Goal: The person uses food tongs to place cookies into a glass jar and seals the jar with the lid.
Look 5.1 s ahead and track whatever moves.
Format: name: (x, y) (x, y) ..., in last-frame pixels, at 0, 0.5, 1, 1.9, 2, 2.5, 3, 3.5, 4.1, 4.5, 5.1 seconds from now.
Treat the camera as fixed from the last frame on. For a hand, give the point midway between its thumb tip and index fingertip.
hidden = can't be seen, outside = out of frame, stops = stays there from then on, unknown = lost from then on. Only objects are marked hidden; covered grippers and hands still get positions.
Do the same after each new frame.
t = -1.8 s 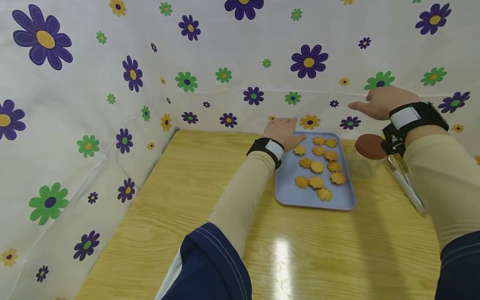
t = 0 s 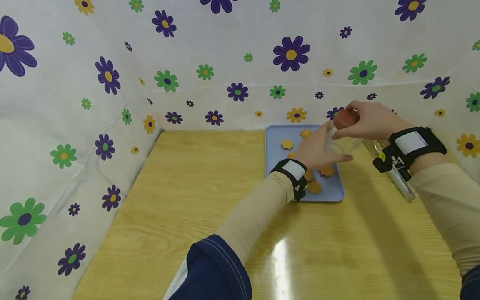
clear glass jar: (344, 140) (321, 117) (296, 171) (288, 225) stops
round brown jar lid: (348, 120) (326, 99) (302, 153) (293, 212) stops
left hand: (328, 138) (316, 118) (300, 165) (287, 215) (287, 216) (286, 214) (285, 213) (285, 217) (285, 214) (287, 217) (285, 220)
right hand: (325, 126) (303, 106) (279, 154) (269, 211) (269, 211) (269, 211) (268, 212) (266, 218) (260, 250) (257, 214) (271, 218)

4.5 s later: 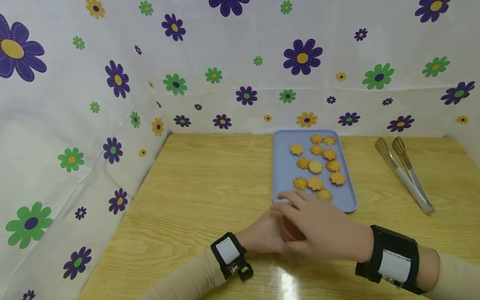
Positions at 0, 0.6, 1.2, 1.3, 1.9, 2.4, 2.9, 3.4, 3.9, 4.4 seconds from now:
round brown jar lid: (300, 224) (300, 224) (329, 217) (339, 216) (357, 229) (358, 234) stops
right hand: (265, 223) (279, 228) (307, 220) (316, 220) (333, 224) (339, 232) (340, 228) (393, 170) (390, 173) (389, 178)

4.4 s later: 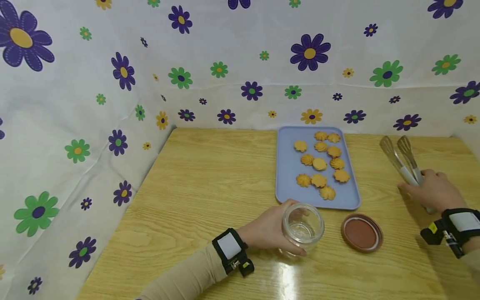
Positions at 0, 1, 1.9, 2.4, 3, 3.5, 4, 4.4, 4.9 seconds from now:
metal food tongs: (409, 172) (412, 170) (398, 131) (366, 144) (352, 167) (348, 173) (350, 168) (366, 162) (355, 216)
pale flower-shaped cookie: (319, 164) (319, 164) (319, 164) (319, 164) (319, 164) (319, 164) (317, 158) (315, 146) (301, 218)
right hand: (394, 177) (409, 177) (394, 146) (361, 152) (347, 174) (342, 179) (348, 174) (368, 169) (362, 217)

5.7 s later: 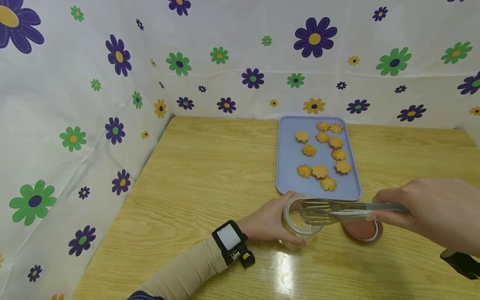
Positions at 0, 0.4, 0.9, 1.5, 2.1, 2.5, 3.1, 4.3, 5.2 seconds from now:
metal food tongs: (353, 211) (353, 208) (369, 161) (362, 142) (358, 147) (358, 146) (362, 141) (359, 183) (340, 209)
golden flower-shaped cookie: (335, 142) (335, 142) (335, 142) (335, 142) (335, 142) (336, 141) (338, 138) (308, 179) (300, 213)
right hand: (355, 211) (357, 207) (375, 165) (364, 156) (358, 160) (357, 158) (361, 155) (368, 186) (338, 213)

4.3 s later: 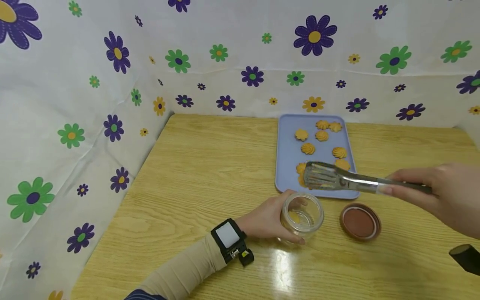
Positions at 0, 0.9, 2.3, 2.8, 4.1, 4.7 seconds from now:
metal food tongs: (359, 182) (339, 208) (354, 164) (349, 170) (347, 169) (351, 165)
golden flower-shaped cookie: (307, 178) (299, 211) (294, 213) stops
golden flower-shaped cookie: (318, 170) (318, 170) (318, 170) (318, 170) (319, 162) (321, 157)
right hand: (367, 184) (337, 211) (358, 166) (351, 173) (346, 175) (352, 172)

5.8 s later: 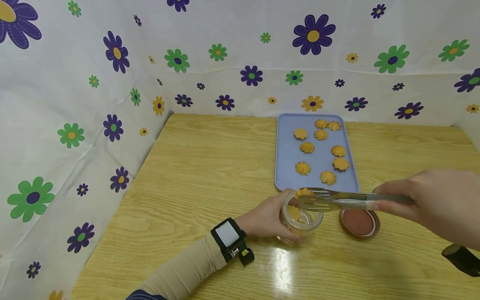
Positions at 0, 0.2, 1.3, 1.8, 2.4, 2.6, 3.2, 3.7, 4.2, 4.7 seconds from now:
metal food tongs: (353, 200) (347, 205) (342, 209) (340, 208) (340, 208) (341, 207) (363, 172) (382, 149) (376, 160) (368, 167)
golden flower-shaped cookie: (305, 195) (299, 201) (296, 204) (296, 203) (297, 214) (297, 214) (295, 213) (295, 213) (295, 213) hidden
right hand: (356, 201) (349, 204) (344, 211) (342, 211) (342, 210) (342, 208) (369, 171) (384, 152) (380, 162) (370, 171)

